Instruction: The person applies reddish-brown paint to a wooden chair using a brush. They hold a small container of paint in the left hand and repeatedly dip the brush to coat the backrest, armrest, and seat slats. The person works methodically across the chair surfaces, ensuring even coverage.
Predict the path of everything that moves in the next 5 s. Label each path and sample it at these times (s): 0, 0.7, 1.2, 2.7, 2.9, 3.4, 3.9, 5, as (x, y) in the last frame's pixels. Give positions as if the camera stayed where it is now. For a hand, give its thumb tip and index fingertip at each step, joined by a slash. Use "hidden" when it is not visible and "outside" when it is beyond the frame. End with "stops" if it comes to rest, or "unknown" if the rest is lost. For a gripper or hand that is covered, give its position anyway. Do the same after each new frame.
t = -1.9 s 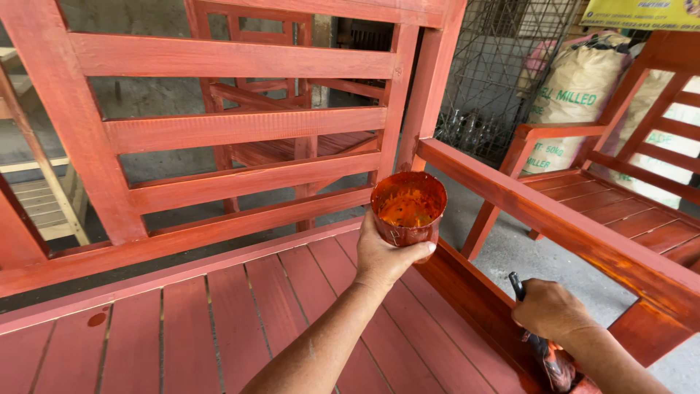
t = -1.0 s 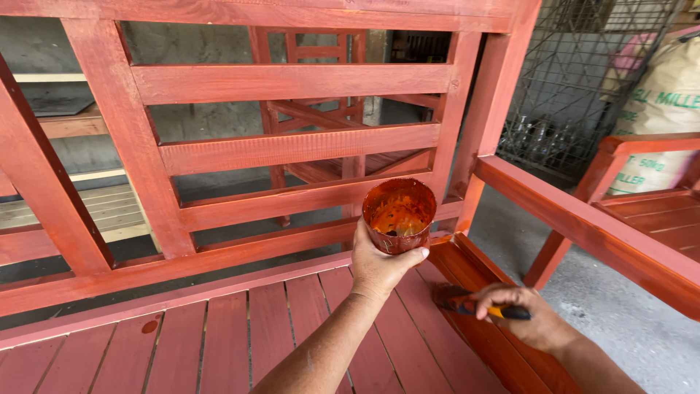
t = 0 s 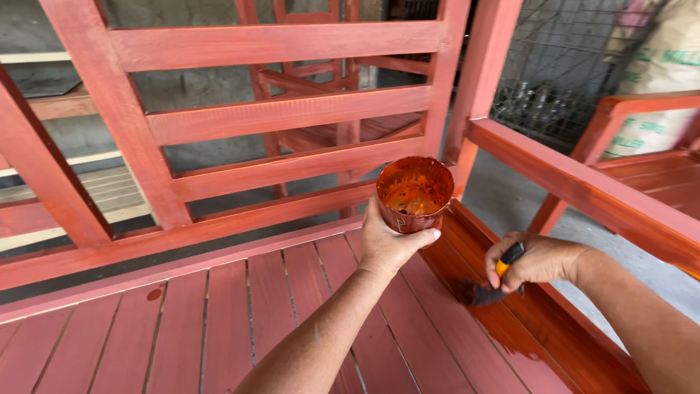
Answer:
small red paint can: (415, 194) (446, 180) (429, 188) (373, 185) (363, 187) (354, 189) (355, 190) (294, 212)
paintbrush with yellow and black handle: (495, 276) (612, 343) (589, 350) (520, 288) (473, 231) (425, 235) (455, 221) (379, 220)
left hand: (437, 231)/(398, 191) (474, 228)/(424, 175) (458, 229)/(411, 181) (398, 218)/(355, 179) (388, 219)/(345, 183) (379, 220)/(336, 182) (379, 222)/(334, 182) (324, 243)/(266, 210)
right hand: (508, 292)/(497, 285) (625, 350)/(603, 336) (597, 356)/(578, 344) (520, 295)/(516, 286) (474, 239)/(472, 230) (430, 244)/(418, 237) (460, 228)/(456, 223) (380, 225)/(377, 219)

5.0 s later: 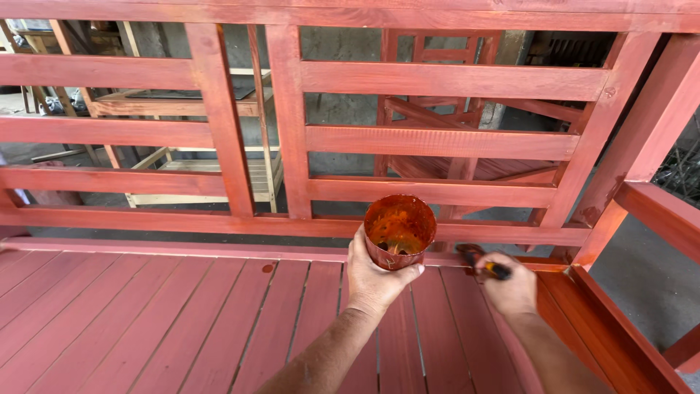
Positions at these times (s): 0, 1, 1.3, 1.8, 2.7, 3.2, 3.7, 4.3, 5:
small red paint can: (399, 231) (157, 223) (96, 225) (175, 227) (209, 233) (310, 234) (267, 235) (88, 262) outside
paintbrush with yellow and black handle: (482, 263) (236, 255) (165, 264) (327, 274) (349, 280) (468, 280) (469, 276) (239, 276) (83, 278)
left hand: (422, 269)/(374, 223) (184, 257)/(120, 217) (129, 253)/(63, 219) (200, 259)/(145, 218) (239, 268)/(177, 226) (333, 267)/(278, 222) (291, 266)/(235, 228) (120, 289)/(46, 263) outside
right hand: (481, 269)/(480, 261) (236, 259)/(225, 257) (156, 265)/(145, 264) (339, 283)/(325, 278) (362, 290)/(349, 287) (472, 290)/(467, 284) (476, 284)/(464, 275) (239, 289)/(229, 286) (86, 292)/(71, 285)

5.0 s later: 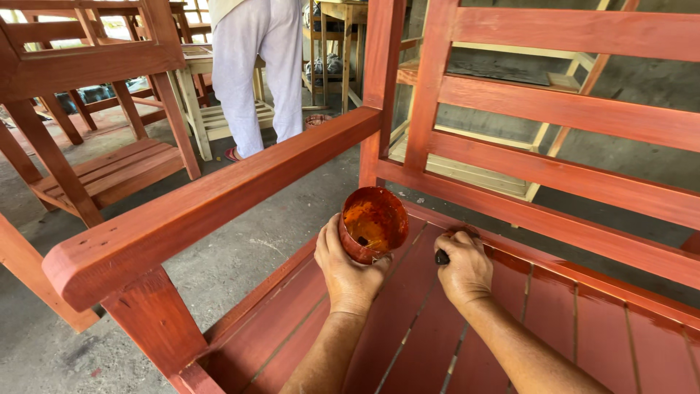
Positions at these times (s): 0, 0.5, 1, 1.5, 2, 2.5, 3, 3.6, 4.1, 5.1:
small red paint can: (373, 224) (365, 218) (342, 205) (337, 204) (347, 207) (345, 201) (349, 204) (358, 207) (374, 208) (361, 205)
paintbrush with yellow and black handle: (448, 250) (409, 236) (384, 230) (375, 231) (425, 245) (417, 219) (392, 204) (500, 246) (567, 272) (514, 255)
left hand: (390, 257)/(338, 214) (376, 247)/(329, 206) (356, 234)/(305, 198) (351, 232)/(299, 196) (362, 238)/(310, 198) (360, 232)/(307, 194) (361, 237)/(312, 194) (371, 238)/(324, 195) (384, 242)/(341, 193) (375, 238)/(327, 191)
right hand: (447, 264)/(437, 253) (408, 248)/(400, 230) (389, 236)/(375, 230) (375, 236)/(360, 226) (428, 254)/(422, 249) (425, 235)/(416, 230) (393, 218)/(387, 206) (509, 271)/(497, 265) (571, 295)/(561, 285) (516, 267)/(505, 261)

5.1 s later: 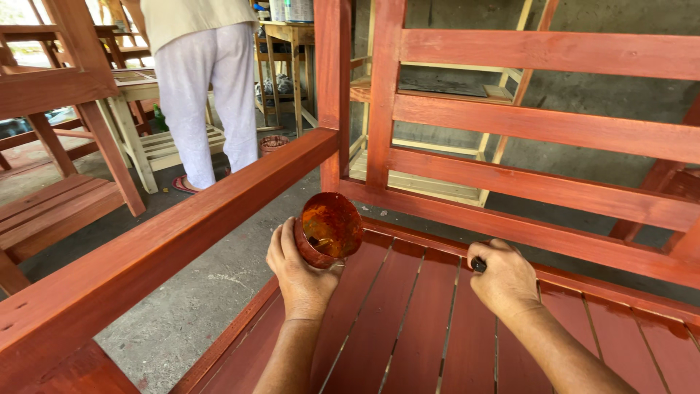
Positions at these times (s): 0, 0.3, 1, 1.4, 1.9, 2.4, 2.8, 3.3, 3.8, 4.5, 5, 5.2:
small red paint can: (327, 230) (316, 229) (326, 237) (353, 243) (482, 243) (598, 268) (626, 287) outside outside outside outside outside
paintbrush with yellow and black handle: (479, 262) (366, 247) (418, 262) (515, 282) (651, 325) outside outside outside outside outside outside outside
left hand: (346, 262)/(291, 219) (331, 259)/(277, 221) (336, 271)/(290, 225) (362, 277)/(321, 227) (493, 281)/(443, 222) (609, 316)/(551, 240) (640, 334)/(581, 253) outside outside outside outside outside
right hand: (482, 273)/(471, 269) (369, 252)/(362, 251) (430, 277)/(420, 271) (526, 293)/(519, 292) (669, 344)/(656, 336) outside outside outside outside outside outside outside

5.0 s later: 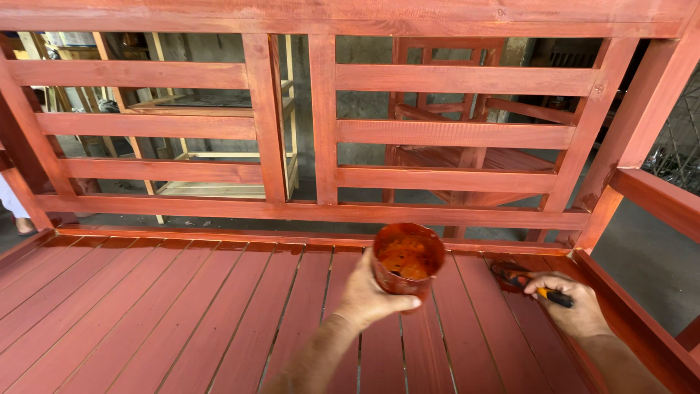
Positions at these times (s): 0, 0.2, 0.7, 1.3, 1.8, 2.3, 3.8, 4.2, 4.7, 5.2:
small red paint can: (407, 262) (448, 260) (475, 268) (504, 261) (548, 281) (607, 296) (524, 259) (515, 253) (461, 239) (438, 240)
paintbrush with yellow and black handle: (530, 286) (521, 275) (530, 274) (600, 342) outside outside outside (645, 380) (542, 266) (512, 263)
left hand: (419, 305)/(388, 245) (457, 304)/(425, 245) (484, 316)/(446, 249) (512, 311)/(476, 244) (558, 334)/(517, 265) (615, 358)/(555, 261) (531, 312)/(485, 237) (520, 304)/(478, 237) (469, 285)/(430, 225) (446, 285)/(410, 226)
right hand: (533, 294)/(527, 287) (521, 279)/(513, 273) (531, 285)/(523, 278) (607, 360)/(607, 356) outside outside (669, 386)/(661, 384) (641, 368)/(628, 359) (545, 274)/(542, 267) (511, 272)/(507, 267)

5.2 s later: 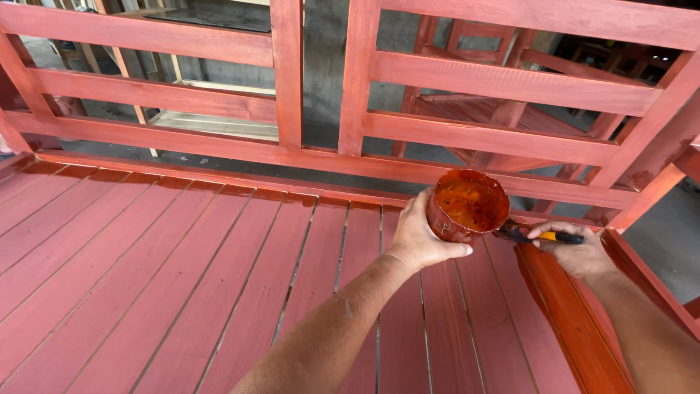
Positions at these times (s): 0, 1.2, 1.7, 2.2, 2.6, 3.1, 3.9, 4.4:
small red paint can: (467, 206) (562, 221) (554, 219) (487, 203) (444, 200) (481, 202) (514, 206) (464, 198)
paintbrush with yellow and black handle: (535, 235) outside outside (553, 256) (514, 225) (558, 257) outside (535, 254)
left hand: (470, 254)/(436, 187) (564, 278)/(524, 194) (552, 276)/(512, 194) (490, 251)/(456, 184) (450, 245)/(415, 181) (485, 250)/(448, 182) (516, 262)/(477, 185) (469, 246)/(432, 179)
right hand: (532, 244)/(528, 239) outside outside/(615, 389) (552, 261)/(546, 249) (508, 231)/(504, 218) (553, 259)/(547, 256) outside (535, 260)/(530, 248)

